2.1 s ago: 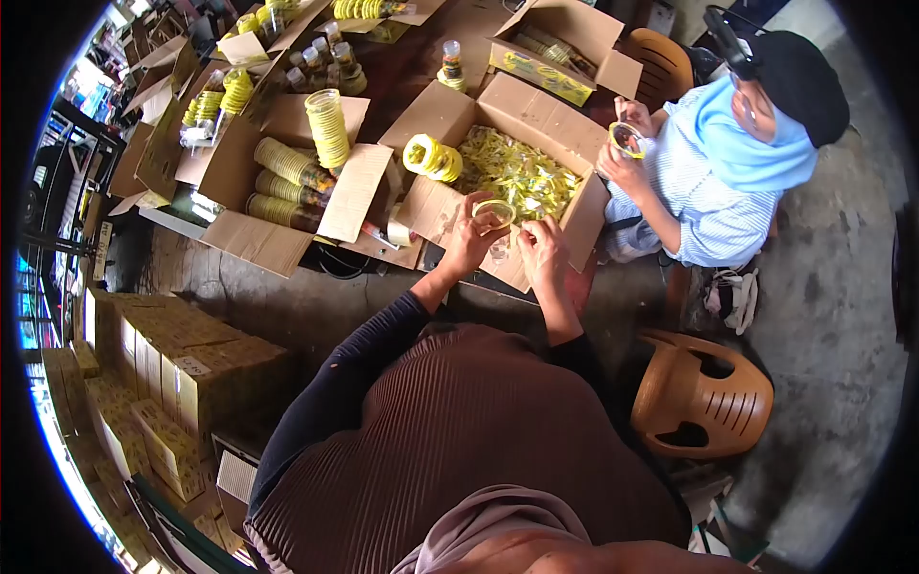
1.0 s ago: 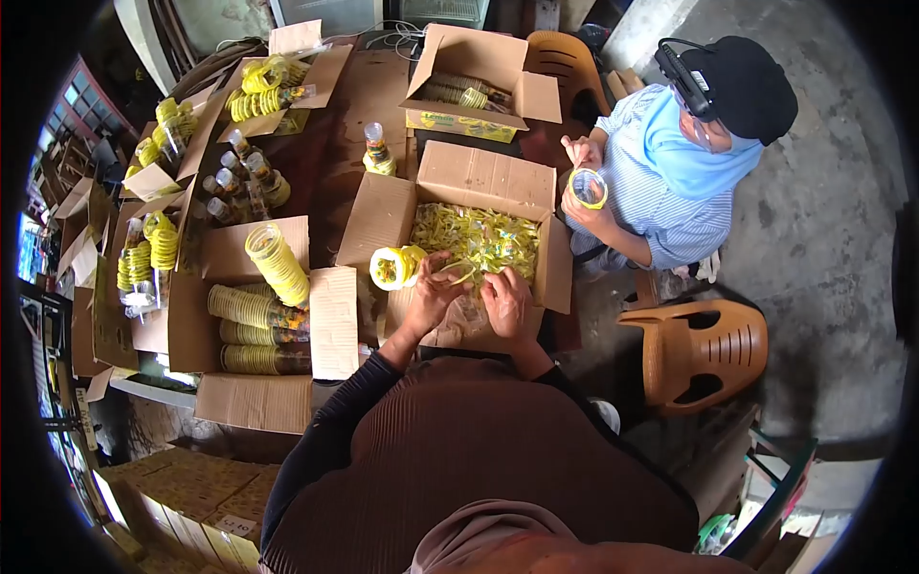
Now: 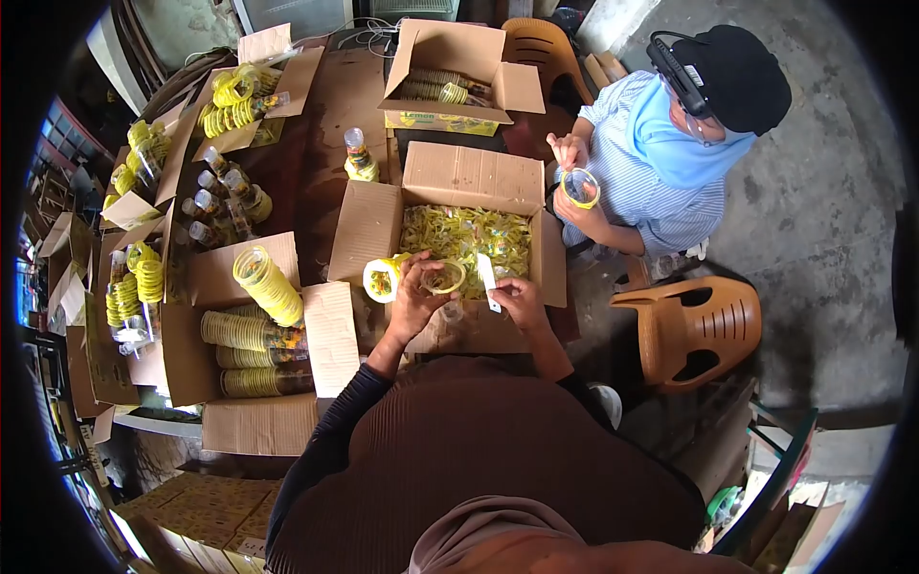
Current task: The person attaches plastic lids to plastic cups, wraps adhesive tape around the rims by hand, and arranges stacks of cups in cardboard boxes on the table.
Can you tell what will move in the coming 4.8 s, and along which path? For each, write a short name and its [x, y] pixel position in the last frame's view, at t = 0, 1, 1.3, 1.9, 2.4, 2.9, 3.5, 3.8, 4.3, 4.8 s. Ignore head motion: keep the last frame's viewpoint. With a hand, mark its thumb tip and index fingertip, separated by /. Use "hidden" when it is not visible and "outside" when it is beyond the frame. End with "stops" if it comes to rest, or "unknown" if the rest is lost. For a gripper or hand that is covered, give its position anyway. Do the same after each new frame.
clear plastic cup with yellow rim: [444, 284] [468, 311] [466, 303] [475, 306] [493, 313] [496, 315] [493, 302] [481, 291] stops
small metal blade: [487, 278] [509, 293] [516, 298] [514, 299] hidden hidden hidden hidden hidden hidden
left hand: [455, 289]/[442, 262] [465, 305]/[448, 268] [476, 317]/[453, 272] [492, 320]/[465, 283] [508, 325]/[485, 290] [505, 326]/[487, 296] [508, 324]/[480, 278] [489, 311]/[485, 288] [475, 304]/[481, 298] [477, 316]/[487, 306]
right hand: [489, 289]/[491, 285] [500, 297]/[504, 293] [511, 298]/[515, 292] [526, 304]/[526, 296] [554, 337]/[554, 328] [548, 332]/[548, 322] [514, 288]/[507, 289] [503, 286]/[496, 286] [522, 277]/[524, 273] [505, 281]/[498, 280]

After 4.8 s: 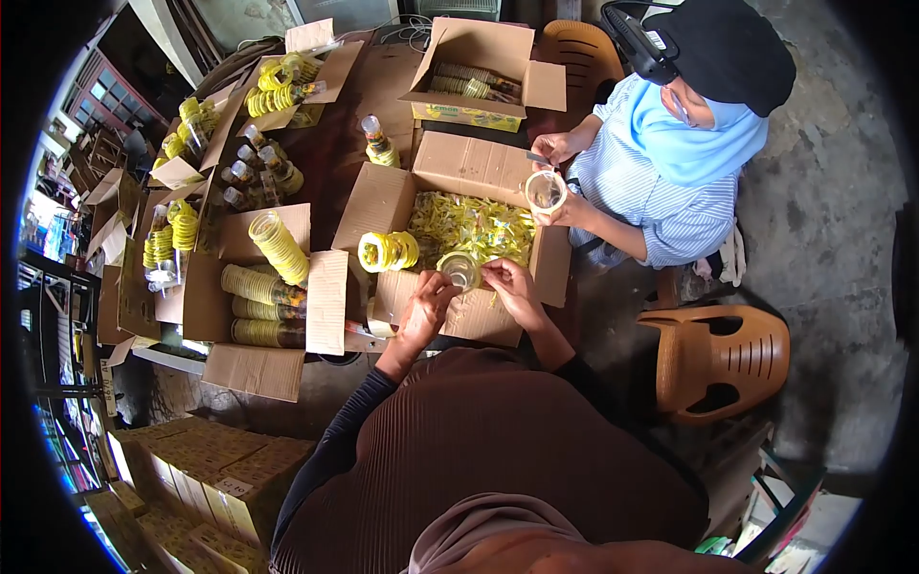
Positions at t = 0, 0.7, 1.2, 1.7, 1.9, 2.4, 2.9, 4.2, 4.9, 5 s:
clear plastic cup with yellow rim: [458, 274] [465, 306] [474, 294] [494, 321] [495, 325] [465, 334] [434, 324] [394, 316] [422, 289] [425, 288]
left hand: [448, 294]/[458, 286] [456, 295]/[454, 287] [460, 296]/[453, 291] [488, 338]/[472, 304] [507, 342]/[491, 313] [447, 312]/[462, 305] [407, 296]/[429, 293] [384, 293]/[403, 289] [431, 304]/[417, 275] [435, 304]/[416, 272]
right hand: [484, 266]/[480, 265] [482, 287]/[481, 287] [485, 300]/[486, 296] [515, 312]/[509, 320] [524, 308]/[514, 306] [587, 264]/[539, 262] [566, 233]/[510, 220] [491, 241]/[433, 234] [451, 292]/[446, 283] [455, 291]/[452, 282]

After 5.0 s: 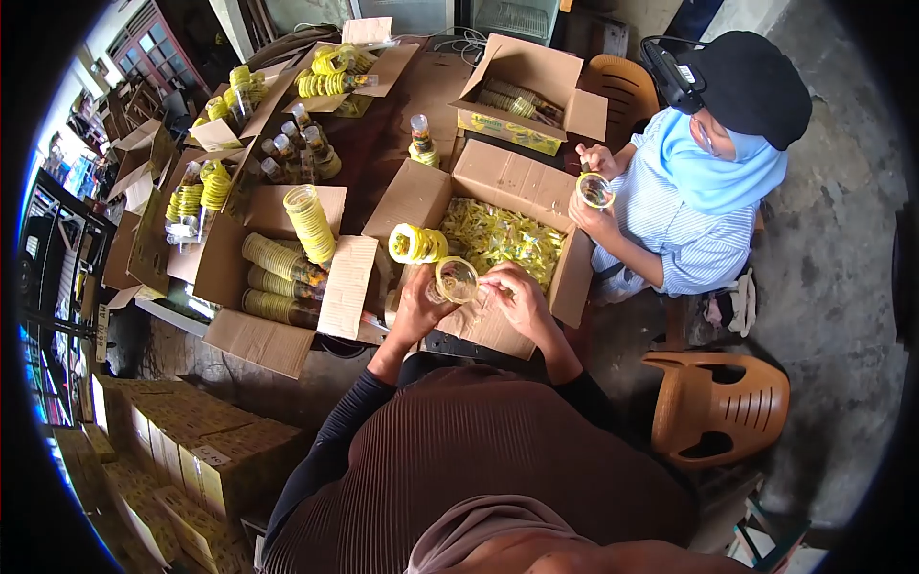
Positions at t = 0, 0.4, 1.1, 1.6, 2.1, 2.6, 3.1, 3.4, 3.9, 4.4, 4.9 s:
clear plastic cup with yellow rim: [454, 281] [465, 276] [263, 173] [306, 198] hidden hidden hidden hidden hidden hidden hidden
tall stack of yellow-rimmed cups: [310, 225] [310, 225] [310, 225] [310, 225] [307, 231] [278, 244] [272, 246] [284, 245] [237, 188] [257, 170] [331, 172]
left hand: [460, 299]/[447, 265] [472, 292]/[453, 257] [282, 172]/[252, 161] [317, 198]/[297, 178] [311, 206]/[289, 187] [254, 226]/[242, 221] [250, 230]/[235, 225] [266, 232]/[246, 223] [201, 214]/[204, 166] [230, 177]/[279, 138] [299, 174]/[355, 144]
right hand: [483, 288]/[482, 279] [488, 292]/[487, 288] [465, 289]/[470, 285] [458, 307]/[463, 306] [435, 304]/[439, 302] [397, 297]/[402, 295] [319, 274]/[312, 250] [304, 264]/[304, 235] [258, 245]/[268, 204] [304, 234]/[285, 197] [371, 257]/[352, 225]

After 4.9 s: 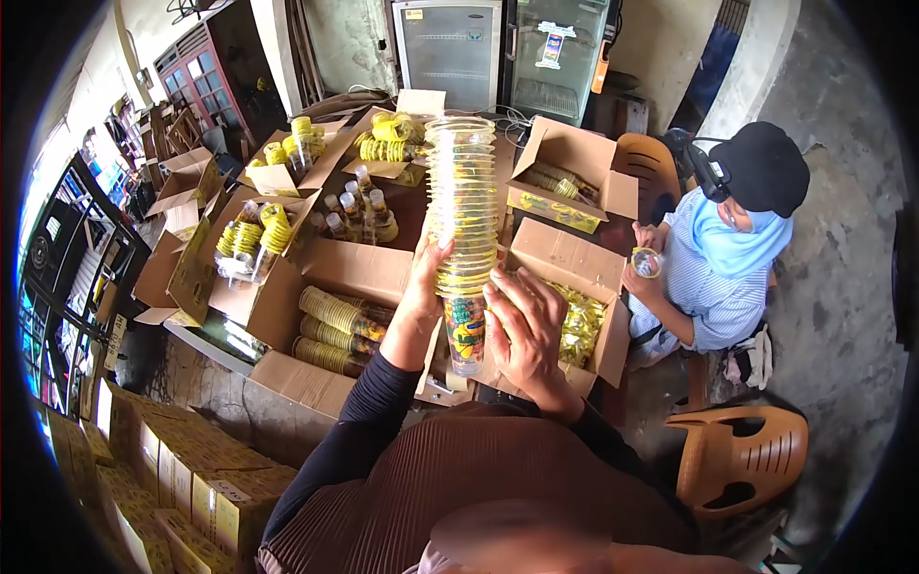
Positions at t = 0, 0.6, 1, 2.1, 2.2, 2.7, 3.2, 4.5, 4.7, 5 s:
tall stack of yellow-rimmed cups: [464, 237] [553, 267] [571, 282] [505, 263] [491, 256] [458, 245] [473, 240] [550, 249] [558, 250] [574, 252]
left hand: [443, 235]/[477, 216] [508, 267]/[499, 225] [514, 273]/[492, 232] unknown
right hand: [493, 312]/[489, 284] [546, 323]/[542, 287] [553, 327]/[549, 295] [519, 311]/[512, 277] [511, 307]/[505, 272] [494, 291]/[491, 250] [502, 290]/[501, 255] [551, 271]/[550, 239] [554, 267]/[556, 229] [552, 272]/[552, 235]

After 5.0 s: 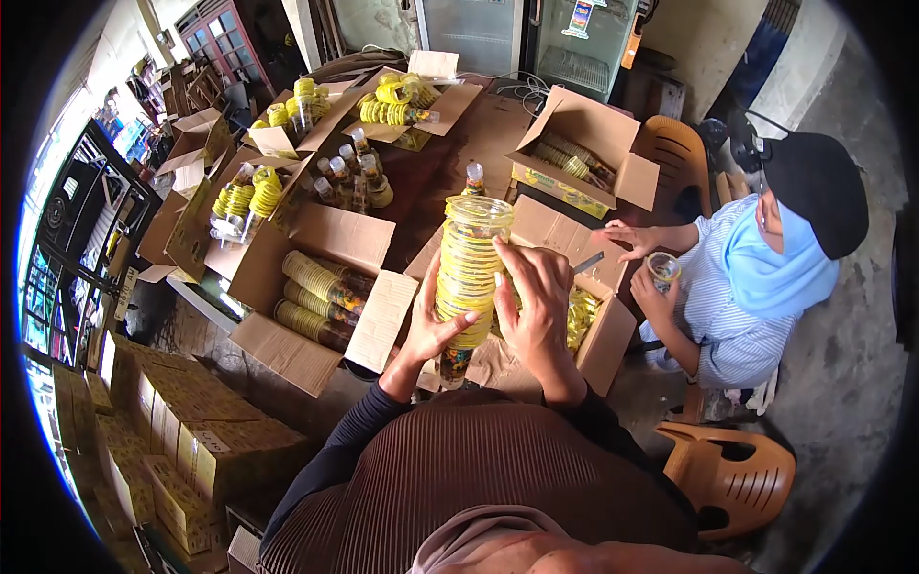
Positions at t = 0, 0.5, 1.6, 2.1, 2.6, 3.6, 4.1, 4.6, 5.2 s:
clear plastic cup with yellow rim: hidden hidden [382, 261] [395, 289] [410, 285] [408, 248] [428, 239] [439, 265] hidden
tall stack of yellow-rimmed cups: [470, 281] [458, 291] [381, 301] [385, 320] [409, 331] [289, 354] [289, 326] [379, 305] [369, 300]
right hand: [503, 276]/[502, 234] [495, 285]/[489, 247] [404, 268]/[401, 256] [407, 302]/[405, 282] [436, 287]/[444, 280] [430, 245]/[429, 240] [449, 246]/[450, 241] [467, 232]/[488, 196] [400, 241]/[405, 225]

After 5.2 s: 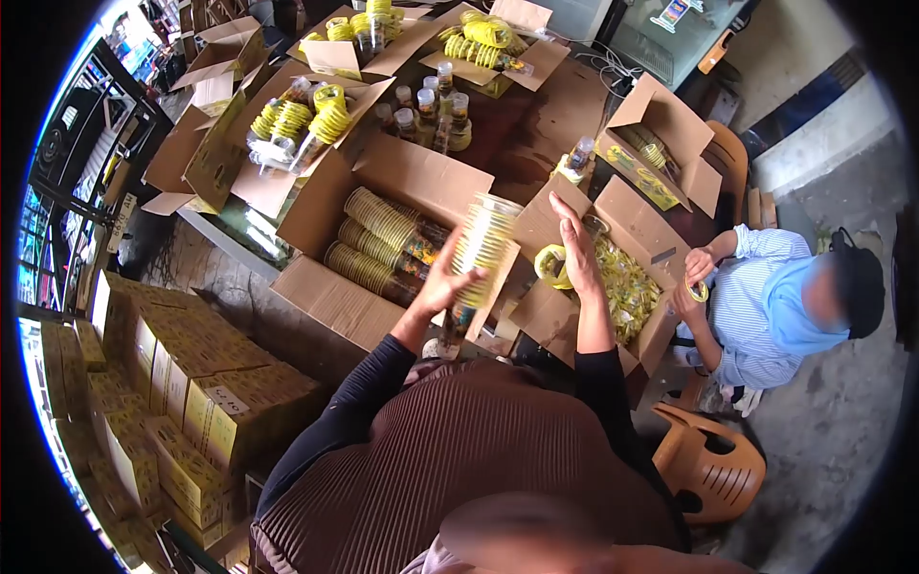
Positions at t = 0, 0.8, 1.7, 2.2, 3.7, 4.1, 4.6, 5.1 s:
tall stack of yellow-rimmed cups: [477, 263] [374, 257] [378, 260] [370, 254] stops
short stack of cups with ragged yellow rims: [553, 265] [553, 265] [553, 265] [553, 265] [568, 273] [568, 268] [569, 277] [594, 307]
left hand: [482, 268]/[464, 222] [377, 246]/[338, 252] [361, 261]/[347, 252] [419, 261]/[405, 234] [559, 286]/[550, 245] [564, 280]/[554, 232] [572, 288]/[552, 239] [593, 278]/[585, 253]
right hand: [562, 217]/[551, 195] [420, 257]/[420, 224] [422, 236]/[434, 197] [505, 309]/[505, 298] [621, 342]/[618, 334] [622, 338]/[618, 330] [580, 302]/[594, 271] [590, 334]/[604, 306]

